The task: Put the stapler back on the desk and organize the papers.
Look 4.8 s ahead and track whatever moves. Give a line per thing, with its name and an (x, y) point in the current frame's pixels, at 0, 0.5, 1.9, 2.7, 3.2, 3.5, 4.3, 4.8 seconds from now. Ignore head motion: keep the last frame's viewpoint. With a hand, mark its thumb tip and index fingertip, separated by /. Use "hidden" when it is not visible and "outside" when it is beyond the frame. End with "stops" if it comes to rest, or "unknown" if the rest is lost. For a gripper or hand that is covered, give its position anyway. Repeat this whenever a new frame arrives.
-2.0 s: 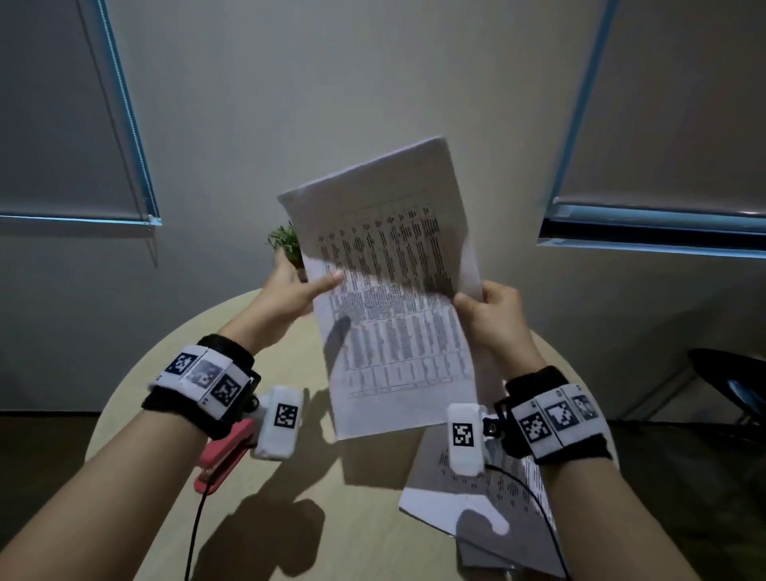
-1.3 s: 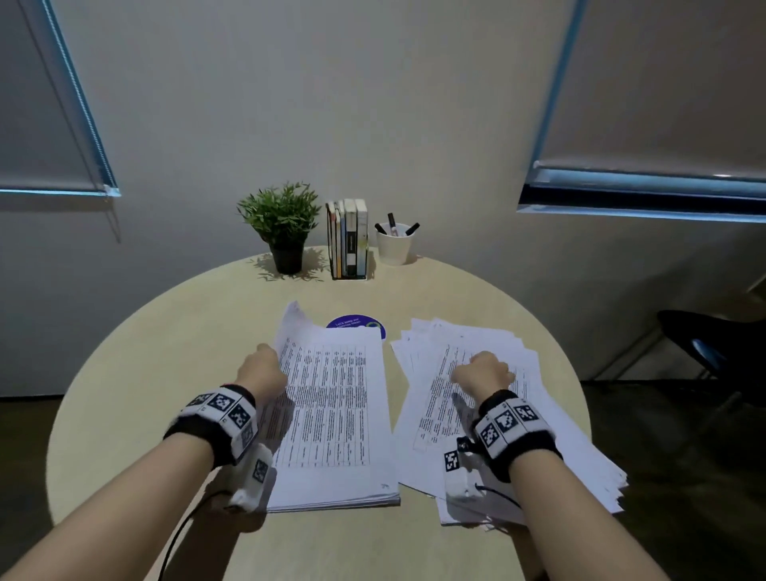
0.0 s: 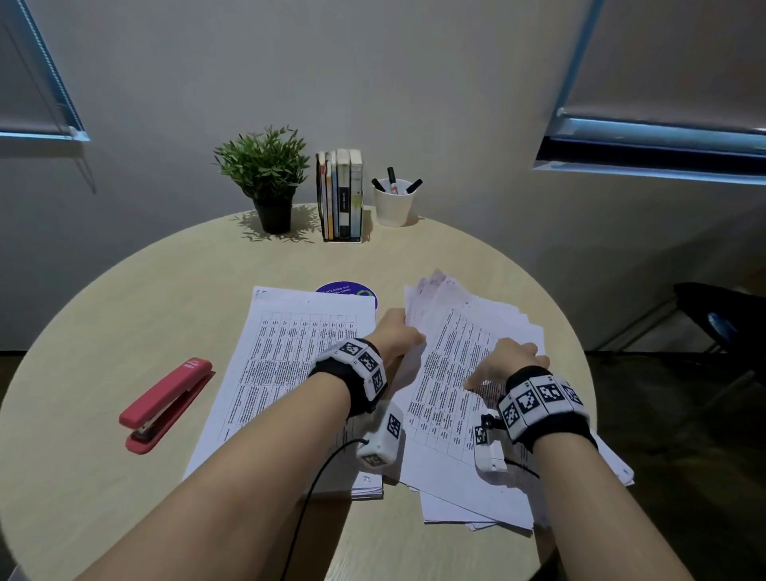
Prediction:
sheaf of printed papers: (461, 377) (470, 364) (517, 200) (403, 235) (355, 273) (347, 312) (351, 271) (352, 296)
left hand: (420, 337)/(417, 330) (411, 329)/(418, 321) (438, 177)/(446, 176) (348, 237)/(355, 232) (265, 241)/(262, 222) (260, 278)/(262, 257) (255, 249)/(259, 235) (289, 257)/(300, 252)
right hand: (465, 386)/(501, 360) (507, 349)/(544, 341) (590, 197)/(609, 174) (486, 307)/(489, 294) (482, 285)/(469, 253) (455, 295)/(460, 272) (458, 272)/(467, 250) (441, 262)/(466, 189)

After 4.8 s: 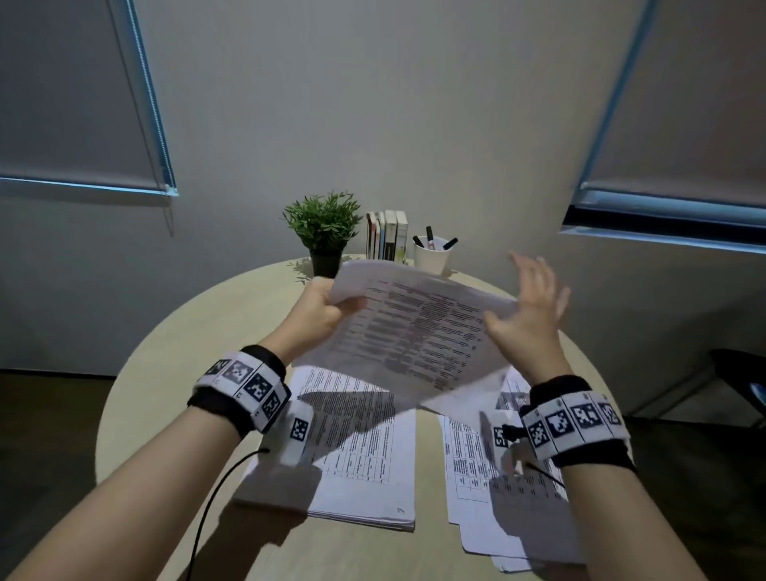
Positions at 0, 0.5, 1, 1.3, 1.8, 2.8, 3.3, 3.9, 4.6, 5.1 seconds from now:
sheaf of printed papers: (413, 335) (431, 284) (414, 253) (392, 305) (392, 306) (354, 417) (356, 418) hidden hidden hidden
sheaf of printed papers: (493, 473) (493, 473) (493, 473) (493, 473) (493, 473) (493, 473) (493, 473) (493, 473) (530, 394) (586, 265)
left hand: (360, 300)/(368, 297) (376, 281)/(359, 261) (365, 239)/(366, 225) (358, 291)/(354, 270) (355, 300)/(352, 279) (302, 387)/(296, 376) (336, 366)/(326, 337) (461, 385)/(439, 380) (474, 387)/(478, 374) (493, 266)/(486, 251)
right hand: (487, 312)/(510, 253) (496, 290)/(491, 279) (456, 269)/(461, 252) (440, 320)/(436, 306) (440, 326)/(436, 310) (420, 406)/(424, 402) (463, 389)/(463, 379) (504, 428)/(565, 407) (537, 410)/(567, 404) (592, 286)/(606, 276)

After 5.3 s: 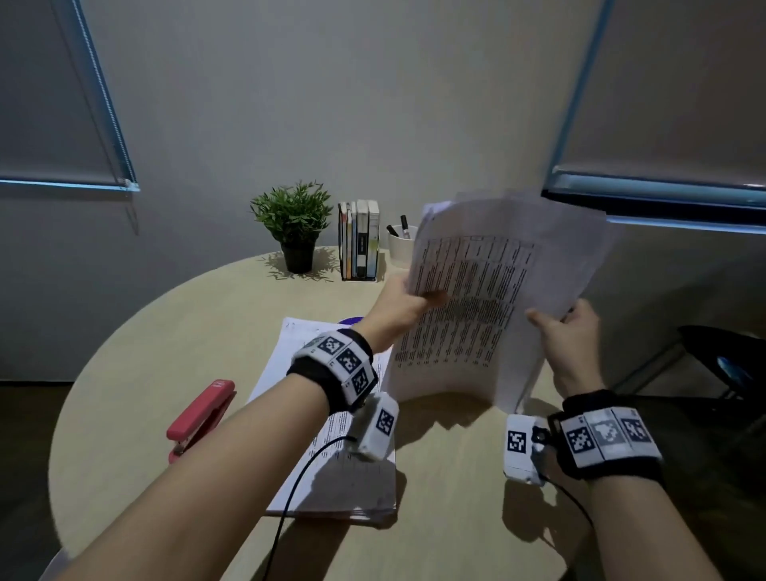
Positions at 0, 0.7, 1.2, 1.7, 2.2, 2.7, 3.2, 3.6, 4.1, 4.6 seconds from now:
main stack of printed papers: (337, 449) (337, 449) (337, 449) (337, 449) (337, 449) (337, 449) (337, 449) (337, 449) (308, 413) (311, 416)
sheaf of printed papers: (485, 300) (428, 283) (315, 342) (307, 331) (306, 329) (347, 316) (304, 291) (288, 402) hidden hidden
left hand: (444, 293)/(445, 281) (322, 274)/(321, 268) (278, 299)/(273, 284) (280, 301)/(281, 292) (283, 294)/(282, 278) (325, 274)/(334, 267) (310, 287)/(305, 260) (272, 370)/(275, 362) (293, 392)/(270, 379) (294, 383)/(271, 375)
right hand: (528, 306)/(544, 292) (513, 320)/(520, 312) (453, 312)/(463, 292) (453, 317)/(465, 297) (456, 316)/(466, 292) (435, 291)/(449, 243) (424, 299)/(416, 295) (383, 390)/(382, 385) (371, 415)/(394, 389) (375, 416)/(390, 397)

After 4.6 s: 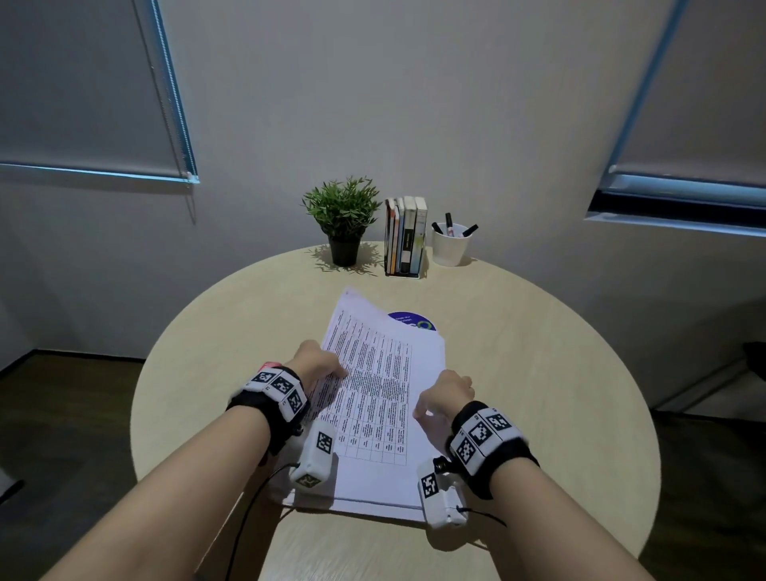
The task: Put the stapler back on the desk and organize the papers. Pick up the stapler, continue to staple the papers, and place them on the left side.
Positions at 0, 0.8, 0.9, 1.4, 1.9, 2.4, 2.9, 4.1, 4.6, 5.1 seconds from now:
red stapler: (273, 381) (273, 381) (273, 381) (273, 381) (273, 381) hidden hidden hidden (292, 364) (409, 387)
main stack of printed papers: (373, 401) (395, 299) (398, 310) (397, 306) (402, 300) (409, 264) (403, 288) (398, 507) stops
left hand: (345, 371)/(322, 362) (363, 255)/(355, 242) (365, 282)/(362, 268) (366, 284)/(361, 267) (365, 275)/(367, 259) (377, 284)/(377, 267) (368, 299)/(364, 295) (322, 393)/(297, 391) (296, 361)/(283, 361) (391, 359)/(385, 358)
right hand: (421, 408)/(436, 392) (448, 286)/(460, 266) (443, 310)/(446, 295) (439, 311)/(445, 296) (446, 290)/(453, 274) (445, 290)/(450, 274) (445, 317)/(438, 305) (383, 428)/(398, 381) (373, 406)/(391, 374) (400, 345)/(399, 363)

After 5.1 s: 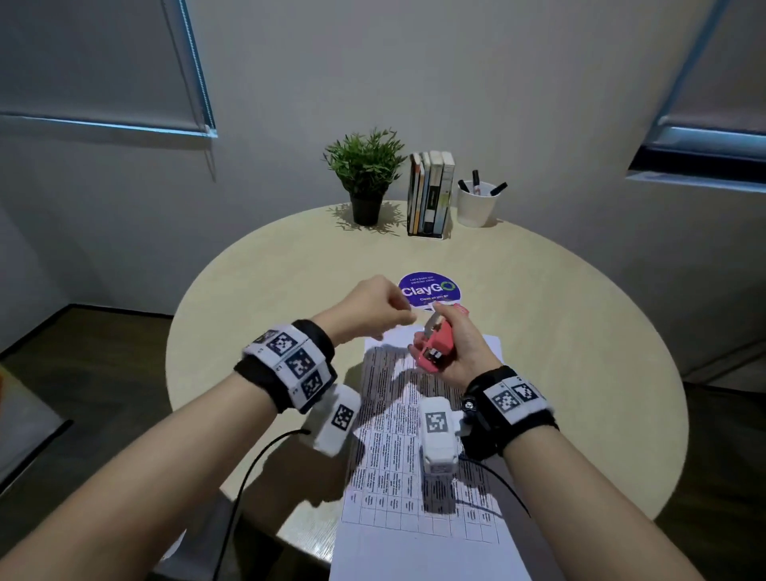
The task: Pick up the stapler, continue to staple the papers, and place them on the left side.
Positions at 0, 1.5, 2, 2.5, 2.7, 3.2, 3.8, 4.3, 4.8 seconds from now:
red stapler: (436, 343) (506, 344) (507, 280) (425, 271) (425, 271) (417, 267) (428, 265) (483, 326) (466, 343)
set of printed sheets: hidden (431, 425) (426, 427) (421, 433) (420, 431) (416, 431) (407, 421) (261, 399) (270, 377)
left hand: (418, 316)/(410, 315) (369, 327)/(387, 322) (382, 318)/(390, 322) (384, 313)/(390, 299) (388, 312)/(391, 294) (393, 312)/(393, 286) (367, 333)/(386, 316) (239, 310)/(230, 299) (342, 364)/(319, 318)
right hand: (426, 302)/(424, 320) (492, 307)/(490, 328) (516, 240)/(499, 259) (427, 222)/(413, 254) (431, 219)/(423, 244) (433, 206)/(412, 247) (451, 215)/(431, 242) (511, 284)/(492, 302) (496, 306)/(472, 324)

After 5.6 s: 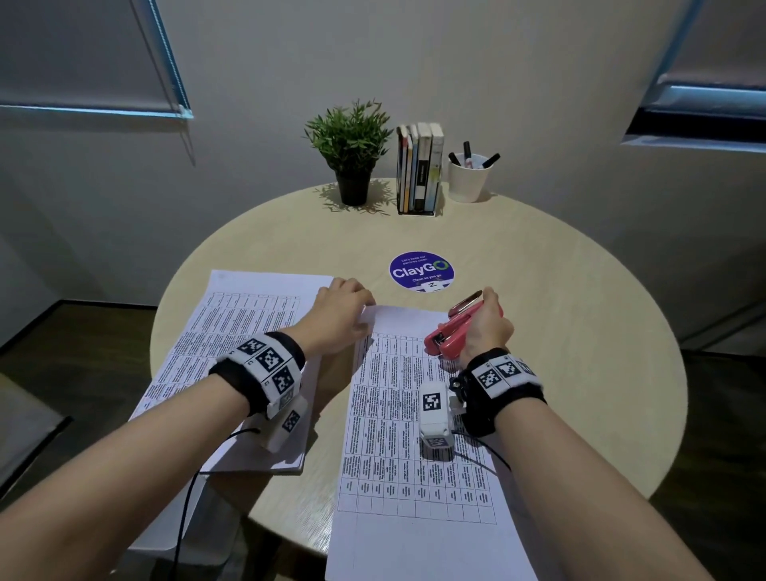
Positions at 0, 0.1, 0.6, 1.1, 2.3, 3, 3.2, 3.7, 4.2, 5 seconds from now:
red stapler: (455, 328) (455, 327) (457, 328) (457, 329) (530, 224) (512, 245) (536, 226) (525, 243) (460, 228) (430, 226)
set of printed sheets: (413, 437) (413, 437) (414, 434) (417, 429) (444, 242) (439, 234) (448, 227) (424, 380) (405, 387) (396, 393)
left hand: (369, 323)/(372, 303) (371, 317)/(370, 300) (362, 329)/(364, 322) (377, 326)/(381, 322) (394, 142)/(403, 153) (395, 181)/(398, 183) (403, 141)/(410, 151) (398, 276)/(396, 285) (400, 290)/(400, 302) (411, 295)/(422, 302)
right hand: (481, 285)/(466, 309) (482, 286)/(465, 309) (483, 289)/(465, 311) (489, 286)/(466, 310) (572, 133)/(551, 183) (542, 158)/(520, 210) (588, 135)/(569, 184) (578, 165)/(548, 204) (501, 160)/(473, 195) (462, 159)/(435, 191)

